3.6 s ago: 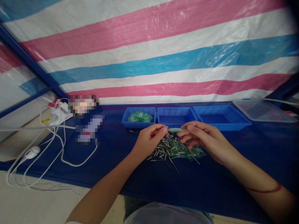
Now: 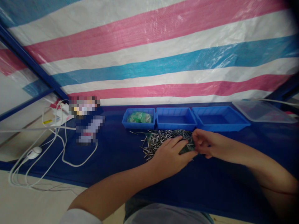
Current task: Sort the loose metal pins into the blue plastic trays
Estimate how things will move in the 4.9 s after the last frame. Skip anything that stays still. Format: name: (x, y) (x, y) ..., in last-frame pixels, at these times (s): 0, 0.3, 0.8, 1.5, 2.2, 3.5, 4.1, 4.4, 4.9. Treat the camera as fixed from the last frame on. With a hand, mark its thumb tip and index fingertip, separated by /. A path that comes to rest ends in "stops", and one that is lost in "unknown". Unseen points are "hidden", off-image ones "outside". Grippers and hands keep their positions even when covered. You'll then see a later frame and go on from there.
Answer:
small green plastic packet of pins: (192, 149) (196, 155) (207, 152) (195, 138) (182, 130) (170, 117) (140, 117) (137, 117) (137, 117)
left hand: (191, 161)/(196, 153) (194, 166)/(198, 153) (193, 164)/(192, 156) (189, 144)/(186, 135) (174, 132)/(174, 136) (160, 119)/(160, 115) (131, 115)/(131, 111) (161, 127)/(161, 121) (156, 126)/(162, 123)
right hand: (196, 149)/(197, 146) (203, 148)/(204, 144) (213, 146)/(215, 143) (205, 136)/(217, 137) (191, 134)/(189, 134) (194, 130)/(192, 120) (191, 131)/(188, 126) (189, 129)/(183, 122) (190, 128)/(184, 126)

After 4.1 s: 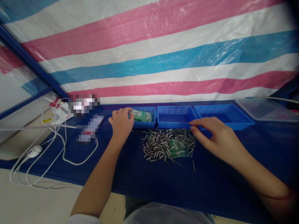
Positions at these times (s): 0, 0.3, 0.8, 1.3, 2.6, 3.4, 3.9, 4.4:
small green plastic packet of pins: (181, 148) (181, 148) (181, 148) (181, 148) hidden (181, 130) stops
left hand: (131, 114)/(131, 110) (161, 126)/(161, 120) (156, 125)/(163, 122) (157, 126)/(163, 123) (188, 158)/(185, 132) (171, 132)/(171, 133) (171, 132)/(171, 133) (171, 130)/(169, 131)
right hand: (193, 130)/(190, 125) (191, 128)/(184, 121) (192, 127)/(185, 125) (198, 121)/(201, 121) unknown

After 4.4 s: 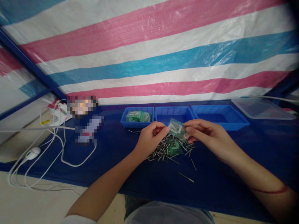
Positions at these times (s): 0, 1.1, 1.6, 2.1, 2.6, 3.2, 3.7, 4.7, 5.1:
small green plastic packet of pins: (177, 129) (143, 114) stops
small green plastic packet of pins: (173, 148) (173, 148) (173, 148) (173, 148) (176, 146) (181, 130) (179, 129) (182, 130) (177, 130)
left hand: (168, 130)/(167, 131) (141, 115)/(140, 109) (175, 151)/(175, 140) (181, 163)/(179, 141) (179, 159)/(180, 140) (176, 138)/(172, 137) (170, 133)/(170, 132) (171, 136)/(171, 128) (169, 132)/(169, 126)
right hand: (186, 130)/(183, 127) (183, 160)/(194, 163) (191, 164)/(192, 169) (184, 149)/(181, 148) (186, 145)/(181, 145) (193, 131)/(192, 130) (190, 130)/(188, 131) (194, 127)/(190, 128) (188, 133)/(187, 126)

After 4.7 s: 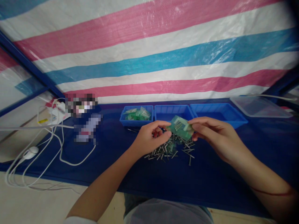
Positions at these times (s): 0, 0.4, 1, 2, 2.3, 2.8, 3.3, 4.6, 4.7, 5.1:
small green plastic packet of pins: (181, 128) (176, 128) (133, 103) (132, 114) stops
small green plastic packet of pins: (172, 147) (172, 147) (172, 147) hidden hidden hidden (176, 144) (174, 130) (173, 129) (174, 127)
left hand: (170, 134)/(171, 126) (168, 130)/(168, 125) (129, 108)/(127, 103) (184, 171)/(176, 137) (183, 164)/(176, 138) (180, 155)/(175, 136) (180, 154)/(178, 133) (164, 126)/(165, 132) (164, 126)/(164, 132) (164, 124)/(167, 126)
right hand: (193, 125)/(189, 126) (187, 131)/(186, 124) (187, 130)/(185, 123) (176, 145)/(179, 151) (176, 144)/(177, 149) (175, 145)/(178, 151) (180, 140)/(183, 146) (183, 134)/(183, 138) (183, 133)/(182, 135) (187, 128)/(182, 125)

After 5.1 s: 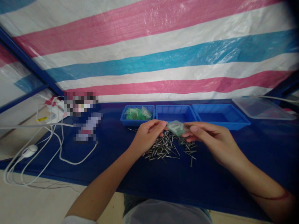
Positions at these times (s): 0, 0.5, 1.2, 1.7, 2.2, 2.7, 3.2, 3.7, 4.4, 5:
small green plastic packet of pins: (176, 128) (176, 129) (135, 111) stops
small green plastic packet of pins: (182, 141) (182, 141) (182, 141) hidden hidden hidden hidden hidden (180, 135) (178, 128)
left hand: (166, 124)/(168, 126) (167, 130)/(167, 128) (127, 112)/(129, 108) (150, 118)/(153, 112) (160, 126)/(163, 123) (161, 127)/(164, 126) (162, 128)/(164, 127) (166, 133)/(168, 131) (175, 139)/(173, 138) (169, 130)/(168, 132)
right hand: (189, 129)/(184, 125) (187, 131)/(187, 121) (191, 130)/(190, 123) (181, 147)/(183, 145) (183, 145)/(183, 146) (185, 145)/(178, 144) (183, 144)/(183, 146) (182, 142)/(181, 143) (190, 134)/(188, 130) (187, 132)/(188, 135)

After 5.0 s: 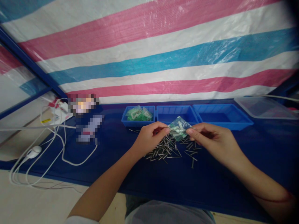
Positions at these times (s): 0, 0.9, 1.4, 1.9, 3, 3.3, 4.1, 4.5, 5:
small green plastic packet of pins: (179, 128) (177, 128) (122, 103) (134, 114) (135, 114) (135, 114) (135, 114) hidden hidden
small green plastic packet of pins: hidden hidden (148, 135) (148, 135) hidden hidden (149, 129) (145, 123) (155, 123)
left hand: (170, 131)/(169, 133) (167, 129)/(168, 125) (115, 105)/(116, 102) (134, 113)/(133, 112) (147, 130)/(145, 132) (147, 129)/(146, 132) (144, 123)/(144, 125) (135, 115)/(138, 122) (145, 116)/(144, 125)
right hand: (187, 132)/(189, 135) (188, 132)/(185, 128) (193, 128)/(191, 123) (190, 131)/(187, 127) (149, 164)/(142, 153) (148, 161)/(143, 153) (150, 163)/(147, 157) (152, 157)/(151, 150) (164, 132)/(164, 135)

